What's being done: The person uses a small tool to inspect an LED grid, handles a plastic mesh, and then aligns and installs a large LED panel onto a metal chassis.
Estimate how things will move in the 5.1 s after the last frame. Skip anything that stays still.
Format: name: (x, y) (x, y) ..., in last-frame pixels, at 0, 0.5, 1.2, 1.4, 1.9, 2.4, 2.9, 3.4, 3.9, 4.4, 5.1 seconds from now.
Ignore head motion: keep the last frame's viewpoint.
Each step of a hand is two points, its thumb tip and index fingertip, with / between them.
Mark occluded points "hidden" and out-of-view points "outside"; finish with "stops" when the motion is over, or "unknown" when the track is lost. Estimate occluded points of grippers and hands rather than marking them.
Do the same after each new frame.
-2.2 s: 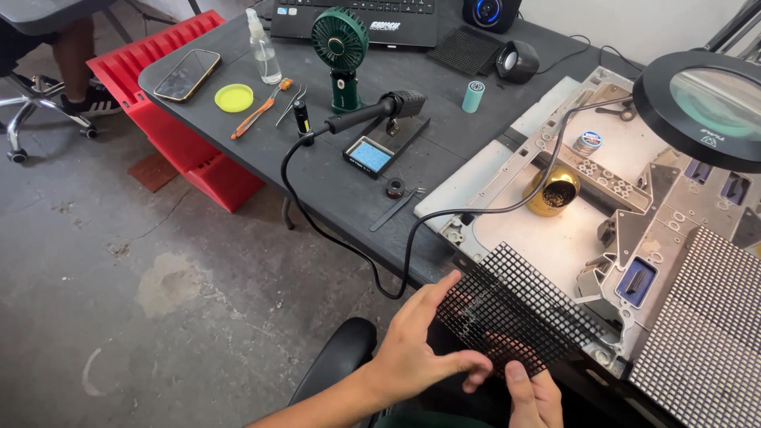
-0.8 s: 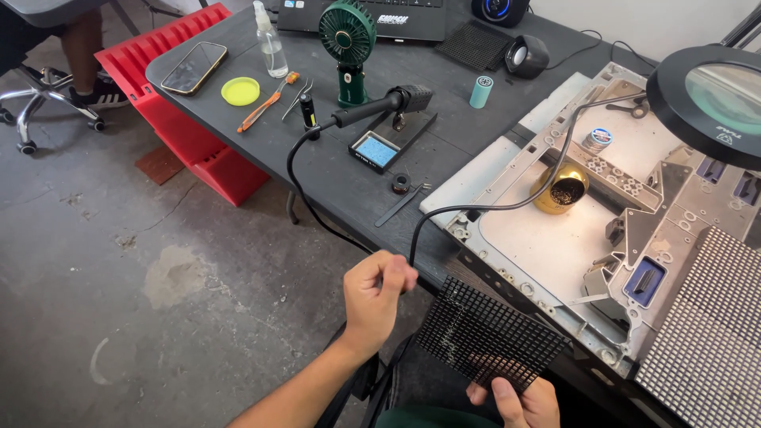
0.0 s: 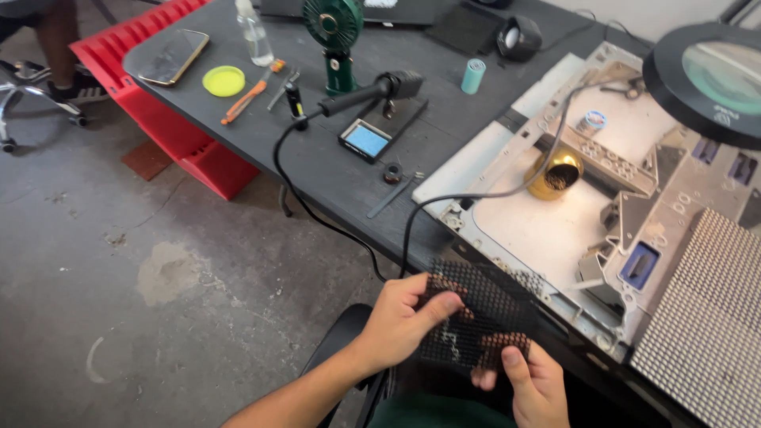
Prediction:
black plastic mesh square: (478, 314) (479, 302) (479, 305) (468, 330) (474, 312) (480, 313) (524, 326) (527, 342) (524, 351) (519, 348) (518, 344)
left hand: (456, 294)/(463, 303) (427, 271)/(426, 308) (438, 278)/(430, 265) (403, 285)/(424, 266) (426, 293)/(434, 249) (431, 292)/(441, 250) (490, 385)/(513, 378) (511, 411)/(504, 319) (495, 426)/(491, 326) (483, 419)/(479, 319) (481, 418)/(473, 318)
right hand: (510, 347)/(487, 349) (525, 339)/(500, 333) (527, 354)/(502, 373) (543, 385)/(521, 344) (533, 368)/(533, 340) (541, 372)/(543, 342) outside/(560, 323) (599, 358)/(544, 329) (608, 359)/(527, 338) stops

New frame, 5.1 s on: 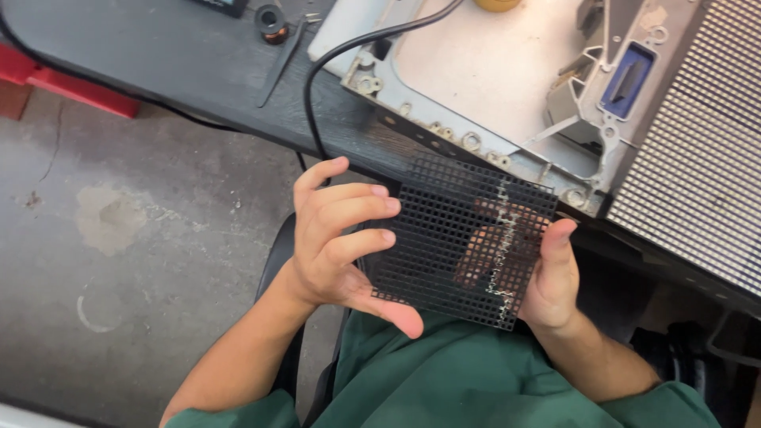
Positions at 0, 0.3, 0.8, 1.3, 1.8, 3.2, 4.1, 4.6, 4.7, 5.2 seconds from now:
black plastic mesh square: (461, 240) (465, 242) (469, 244) (465, 242) (461, 250) (452, 224) (408, 239) (409, 211) (462, 215) outside
left hand: (422, 342)/(390, 235) (420, 348)/(398, 231) (422, 349)/(406, 237) (427, 340)/(409, 237) (426, 278)/(416, 235) (435, 319)/(371, 236) (428, 286)/(361, 180) (368, 189)/(377, 176) (429, 219)/(443, 183) outside
right hand: (569, 223)/(470, 221) (571, 226)/(474, 214) (571, 217)/(471, 216) (567, 210)/(468, 221) (552, 209)/(466, 218) (463, 254)/(465, 251) (478, 348)/(492, 348) outside outside outside

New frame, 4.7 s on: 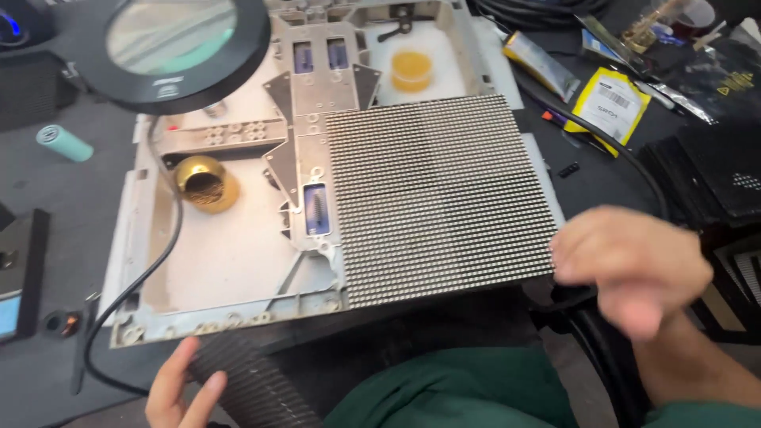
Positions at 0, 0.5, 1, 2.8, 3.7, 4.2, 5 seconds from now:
black plastic mesh square: (256, 383) (481, 164) (501, 124) (464, 137) (470, 132) stops
left hand: (226, 408)/(220, 373) (486, 248)/(461, 143) (510, 179)/(498, 98) (464, 189)/(454, 118) (478, 180)/(468, 111) (506, 167)/(499, 108) (495, 129)/(498, 114)
right hand: (645, 331)/(565, 272) (626, 139)/(569, 134) (593, 164)/(556, 140) unknown

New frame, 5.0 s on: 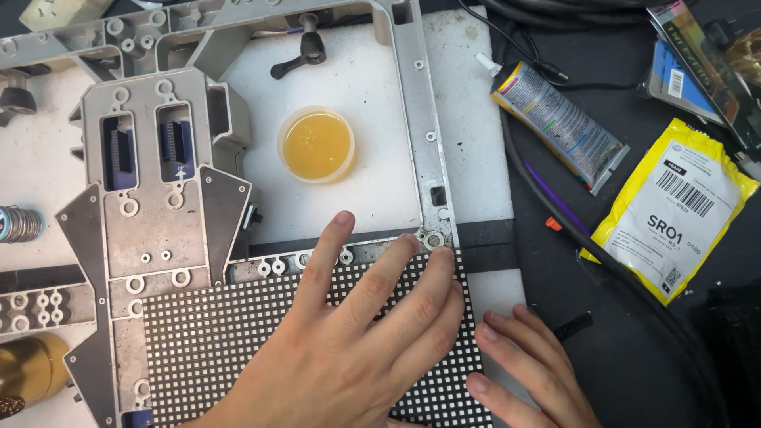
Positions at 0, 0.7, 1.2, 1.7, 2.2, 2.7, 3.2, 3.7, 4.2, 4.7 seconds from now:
black plastic mesh square: (390, 339) (392, 335) (391, 331) (394, 336) (391, 327) (392, 320) (396, 329) (392, 329) (396, 329) (403, 311)
left hand: (431, 346)/(448, 288) (473, 422)/(451, 292) (440, 242)/(442, 250) (439, 257)/(433, 256) (447, 253)/(431, 249) (440, 249)/(434, 252) (423, 277)/(434, 260) (443, 313)/(448, 263) (437, 383)/(460, 310) outside/(449, 327)
right hand: (494, 417)/(474, 380) outside/(473, 378) outside/(468, 375) outside/(464, 372) outside/(464, 371) outside/(462, 373) outside/(471, 376) outside/(472, 375) outside/(469, 380) outside/(467, 378)

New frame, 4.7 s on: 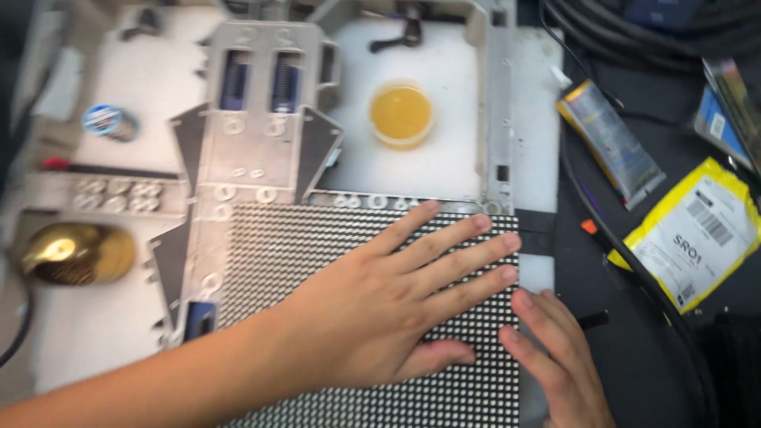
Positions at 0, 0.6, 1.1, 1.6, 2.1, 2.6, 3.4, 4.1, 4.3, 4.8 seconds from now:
black plastic mesh square: (442, 283) (447, 258) (447, 258) (447, 258) (454, 270) (459, 268) (460, 266) (458, 278) (456, 272) (459, 282)
black round magnifier lamp: hidden outside (265, 93) (521, 31) (465, 89) stops
right hand: (520, 424)/(508, 334) outside/(517, 324) outside/(509, 350) outside/(529, 341) outside/(518, 346) (495, 387)/(508, 374) (471, 384)/(444, 322) (421, 375)/(364, 328) (418, 371)/(360, 332) (499, 423)/(446, 356)

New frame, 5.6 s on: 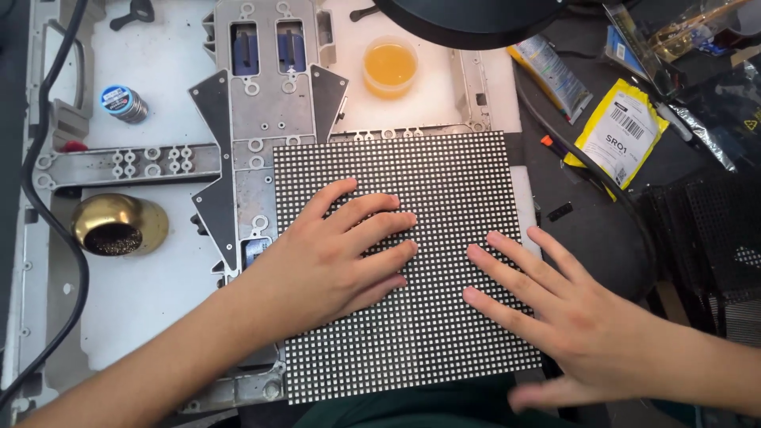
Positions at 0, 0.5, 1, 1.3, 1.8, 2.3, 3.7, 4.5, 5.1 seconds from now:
left hand: (406, 281)/(407, 252) (392, 243)/(383, 163) (436, 267)/(455, 199) (440, 290)/(471, 193) (492, 293)/(521, 186) (462, 302)/(496, 202) (514, 280)/(518, 176) (493, 294)/(513, 202) (481, 324)/(490, 233)
right hand: (513, 415)/(464, 297) (500, 376)/(468, 295) (503, 371)/(480, 295) (505, 367)/(480, 295) (507, 372)/(477, 300) (508, 377)/(481, 300) (512, 372)/(483, 299) (498, 377)/(490, 298) (556, 339)/(524, 237)

